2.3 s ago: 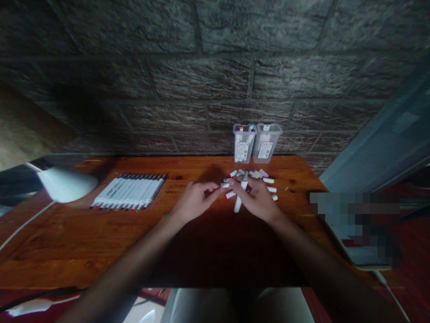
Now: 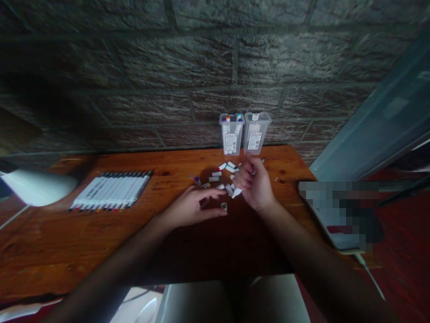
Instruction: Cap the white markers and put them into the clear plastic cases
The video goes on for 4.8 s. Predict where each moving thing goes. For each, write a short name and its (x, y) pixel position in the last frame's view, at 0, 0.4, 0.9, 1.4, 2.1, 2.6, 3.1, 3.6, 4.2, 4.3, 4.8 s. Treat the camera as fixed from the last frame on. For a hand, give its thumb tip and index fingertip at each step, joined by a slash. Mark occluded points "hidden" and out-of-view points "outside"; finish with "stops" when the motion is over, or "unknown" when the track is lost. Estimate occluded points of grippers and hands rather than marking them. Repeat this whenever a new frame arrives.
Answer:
white marker with green ends: (242, 186) (241, 184) (241, 176) (228, 185) (227, 184) (235, 186) (243, 177) (249, 168) (246, 176) (242, 179) (225, 191)
white cap with green end: (224, 206) (225, 207) (225, 197) (225, 197) hidden hidden hidden hidden (240, 194) (236, 197) (243, 209)
white cap with green end: hidden hidden hidden hidden hidden hidden hidden hidden (217, 180) (213, 175) (194, 164)
left hand: (223, 214)/(226, 195) (228, 212)/(228, 211) (228, 207)/(228, 202) (228, 204)/(230, 200) (205, 180)/(205, 185) (154, 172)/(147, 169) (186, 171)/(187, 172) (219, 186)/(223, 184) (217, 185)/(222, 177) (214, 180)/(217, 171) (193, 165)/(191, 158)
right hand: (244, 153)/(253, 174) (247, 151)/(250, 167) (248, 148)/(247, 153) (220, 171)/(213, 178) (208, 177)/(225, 195) (217, 181)/(231, 196) unknown

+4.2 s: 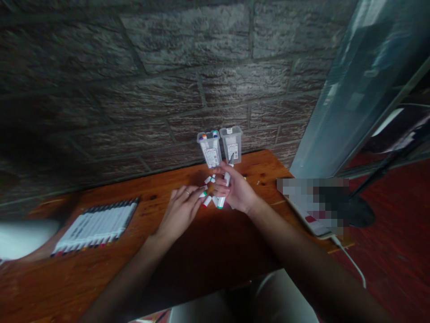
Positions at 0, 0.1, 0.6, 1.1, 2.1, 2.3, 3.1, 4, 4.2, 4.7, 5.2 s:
white marker with green ends: (224, 187) (221, 190) (207, 204) (210, 207) (203, 210) (197, 217) (189, 221) (194, 196) (194, 199) (189, 221) (212, 176)
white cap with green end: (220, 204) (218, 207) (225, 218) (229, 221) hidden hidden hidden hidden hidden hidden hidden
white cap with green end: (203, 195) (197, 191) (176, 184) (182, 188) (184, 212) (174, 221) (167, 223) (173, 196) (174, 198) (166, 221) (199, 158)
left hand: (203, 199)/(207, 191) (199, 195)/(201, 187) (175, 185)/(174, 179) (181, 188)/(179, 182) (187, 203)/(193, 206) (165, 185)/(183, 184) (137, 181)/(167, 192) (177, 194)/(181, 192) (167, 188)/(177, 185) (154, 183)/(176, 200) (159, 184)/(157, 199)
right hand: (217, 165)/(213, 174) (211, 174)/(206, 179) (193, 206)/(194, 211) (194, 206)/(198, 215) (197, 218)/(194, 215) (194, 225)/(194, 221) (184, 230)/(192, 230) (191, 198)/(196, 206) (195, 201)/(198, 208) (184, 226)/(194, 233) (210, 173)/(210, 183)

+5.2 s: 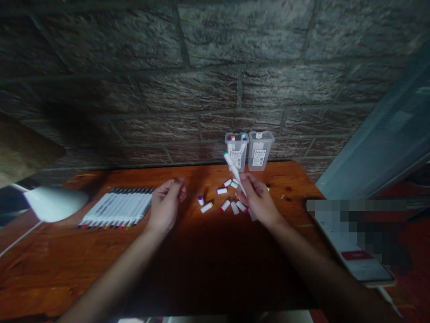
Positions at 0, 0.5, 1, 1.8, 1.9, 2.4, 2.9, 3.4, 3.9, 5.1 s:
white marker with green ends: (239, 181) (259, 183) (257, 186) (247, 190) (240, 187) (231, 189) (229, 189) (229, 189) (229, 190) (220, 198)
white cap with green end: hidden hidden (246, 207) (219, 197) (214, 192) (206, 194) (204, 192) (204, 193) (204, 194) (200, 189)
white cap with green end: (228, 160) (265, 162) (268, 163) (274, 184) (267, 180) (254, 183) (253, 186) (252, 184) (252, 187) hidden
left hand: (185, 179)/(180, 194) (191, 183)/(185, 186) (188, 183)/(181, 194) (216, 204)/(217, 195) (213, 200)/(212, 192) (210, 199)/(210, 193) (209, 197)/(208, 188) (210, 198)/(208, 192) (209, 199)/(207, 191) (202, 197)/(199, 181)
right hand: (239, 177)/(235, 187) (242, 180)/(254, 192) (241, 176)/(241, 196) (229, 187)/(230, 190) (244, 173)/(237, 184) (253, 169)/(246, 182) (251, 171)/(246, 184) (252, 170)/(245, 184) (251, 170)/(243, 184) (233, 189)/(234, 207)

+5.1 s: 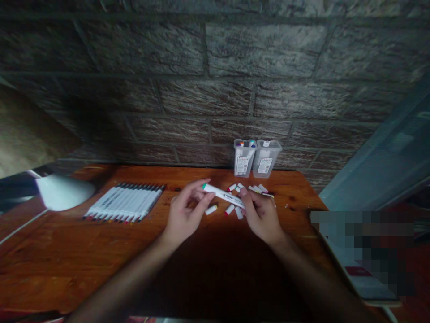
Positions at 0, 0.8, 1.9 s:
white marker with green ends: (228, 198) (242, 185) (249, 149)
white cap with green end: (209, 188) (219, 199) hidden
white cap with green end: hidden (264, 171) (249, 139)
left hand: (211, 196)/(209, 181) (221, 204)/(220, 197) (206, 189)/(208, 188)
right hand: (242, 190)/(241, 209) (257, 176)/(257, 172) (251, 148)/(247, 149)

